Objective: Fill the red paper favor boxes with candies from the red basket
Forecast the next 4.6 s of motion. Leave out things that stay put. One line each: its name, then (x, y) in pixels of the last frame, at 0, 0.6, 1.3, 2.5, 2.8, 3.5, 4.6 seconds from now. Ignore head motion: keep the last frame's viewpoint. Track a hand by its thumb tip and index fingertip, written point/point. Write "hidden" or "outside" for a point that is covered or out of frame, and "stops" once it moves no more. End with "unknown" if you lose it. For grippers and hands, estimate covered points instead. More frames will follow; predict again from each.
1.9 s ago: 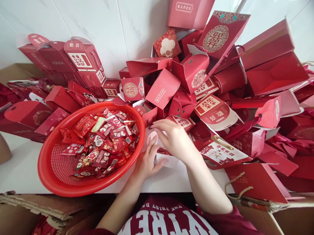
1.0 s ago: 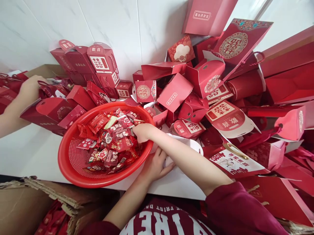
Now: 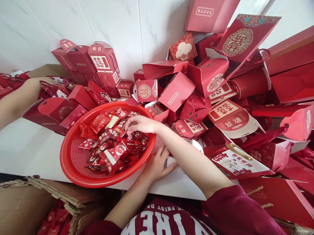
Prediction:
red favor box with white flaps and round emblem: (184, 150) (185, 149) (185, 148) (177, 155) (177, 154) (179, 158) (179, 158)
orange-red wrapped candy: hidden hidden hidden (172, 126) (186, 142) hidden hidden
right hand: (128, 131)/(126, 131) (133, 130)/(129, 134) (133, 134)/(131, 136) (175, 127)/(169, 127) (190, 147)/(187, 141) (157, 136)/(150, 138) (136, 131)/(135, 133)

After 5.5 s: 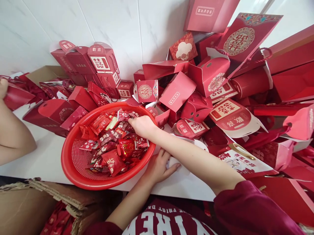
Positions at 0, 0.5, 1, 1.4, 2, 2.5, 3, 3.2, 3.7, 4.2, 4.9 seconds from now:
red favor box with white flaps and round emblem: (183, 157) (179, 152) (181, 152) (183, 151) (192, 151) (187, 153) (188, 155) (186, 154) (184, 154) stops
left hand: (177, 165)/(176, 149) (177, 161)/(176, 150) (176, 161)/(176, 150) (166, 155)/(169, 142) (174, 154)/(185, 152) (187, 138)/(190, 129) (176, 140)/(172, 146) (174, 142)/(171, 147) (164, 155)/(160, 158) (165, 169)/(173, 157) (174, 163)/(176, 148)
right hand: (134, 124)/(132, 124) (188, 126)/(185, 126) (211, 154)/(209, 149) (245, 162)/(226, 145) (274, 175)/(266, 159) (295, 188)/(281, 172) (226, 167)/(220, 167) (216, 165)/(213, 159) (225, 167)/(229, 157) (200, 172)/(197, 161) (194, 165)/(196, 152)

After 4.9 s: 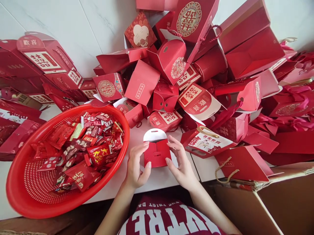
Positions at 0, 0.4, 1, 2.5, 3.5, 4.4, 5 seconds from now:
red favor box with white flaps and round emblem: (157, 151) (157, 152) (156, 155) (166, 154) (146, 119) (142, 132) (62, 66)
left hand: (149, 162)/(148, 147) (158, 165)/(154, 152) (150, 163)/(158, 151) (172, 155)/(170, 125) (118, 77)/(124, 84) (140, 147)/(145, 105) (89, 92)/(65, 32)
right hand: (168, 159)/(168, 146) (165, 150)/(163, 133) (162, 153)/(158, 146) (176, 158)/(175, 127) (164, 110)/(148, 110) (150, 151)/(171, 114) (154, 136)/(168, 115)

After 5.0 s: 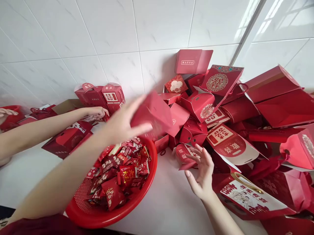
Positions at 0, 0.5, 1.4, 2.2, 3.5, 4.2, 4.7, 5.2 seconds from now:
red favor box with white flaps and round emblem: (152, 116) (127, 87) (130, 104) stops
plain red open box with eyelets: (127, 117) (127, 117) (127, 117) (127, 118) (208, 182) (258, 114) stops
red cone-shaped favor box: hidden hidden hidden hidden hidden (176, 178) (186, 186) (177, 53)
left hand: (149, 125)/(148, 94) (126, 86)/(117, 82) (136, 103)/(128, 99) (127, 120)/(122, 122) unknown
right hand: (187, 168)/(204, 150) (182, 167)/(187, 152) (176, 168)/(175, 154) (173, 169)/(170, 158) (244, 217)/(234, 168) (249, 130)/(285, 121) (252, 157)/(274, 138) (252, 175)/(262, 157)

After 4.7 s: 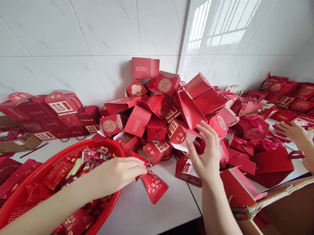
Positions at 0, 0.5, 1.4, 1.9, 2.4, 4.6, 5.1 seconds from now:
red cone-shaped favor box: (151, 183) (124, 66) (138, 93) stops
red and white cartoon gift box with gold handle: (188, 170) (188, 170) (188, 170) (196, 169) (198, 171) outside (304, 154)
left hand: (137, 171)/(148, 175) (104, 78)/(100, 68) (129, 117)/(131, 109) unknown
right hand: (189, 142)/(196, 126) (191, 155)/(194, 140) (195, 149)/(200, 134) (205, 166)/(205, 157) (206, 163)/(201, 160) outside unknown

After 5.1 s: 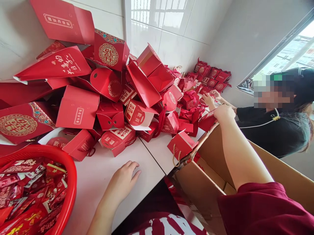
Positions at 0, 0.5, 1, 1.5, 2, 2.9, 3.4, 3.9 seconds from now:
red and white cartoon gift box with gold handle: (212, 115) (208, 121) (206, 122) (204, 126) (204, 126) hidden hidden hidden
red favor box with rope handles: (182, 146) (182, 146) (182, 146) (180, 147) (117, 185) (114, 192) (114, 185) (114, 178)
left hand: (138, 171)/(140, 170) (138, 170)/(139, 170) (139, 170)/(140, 170) (138, 171)/(140, 171) (104, 167)/(108, 159) (103, 190)/(107, 170) (101, 177)/(113, 167) (96, 173)/(102, 163)

